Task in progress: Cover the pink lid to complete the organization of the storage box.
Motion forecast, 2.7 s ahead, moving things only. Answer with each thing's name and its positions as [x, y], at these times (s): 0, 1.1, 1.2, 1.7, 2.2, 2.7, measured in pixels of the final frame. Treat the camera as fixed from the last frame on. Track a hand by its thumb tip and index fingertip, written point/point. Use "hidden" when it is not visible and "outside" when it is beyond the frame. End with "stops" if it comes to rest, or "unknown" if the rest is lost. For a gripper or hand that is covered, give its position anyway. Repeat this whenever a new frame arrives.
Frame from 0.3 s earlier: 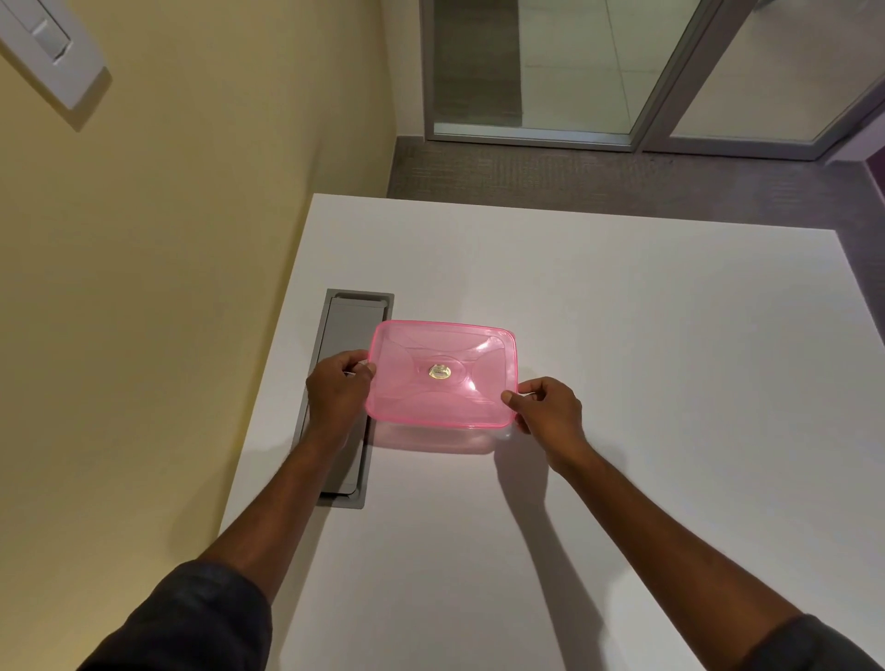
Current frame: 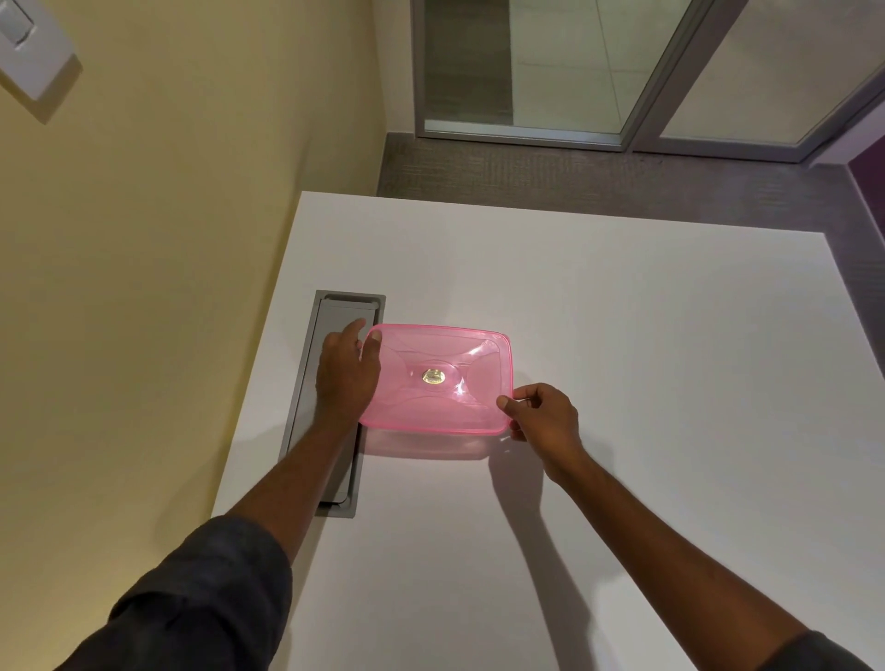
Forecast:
left hand: [373, 333]/[367, 326] [368, 326]/[368, 340] [368, 326]/[368, 341] [369, 325]/[370, 338] [409, 367]/[396, 326] [417, 374]/[400, 327]
right hand: [505, 400]/[517, 402] [489, 345]/[502, 349] [489, 348]/[502, 351] [493, 346]/[504, 348] [436, 398]/[484, 332] [440, 392]/[485, 331]

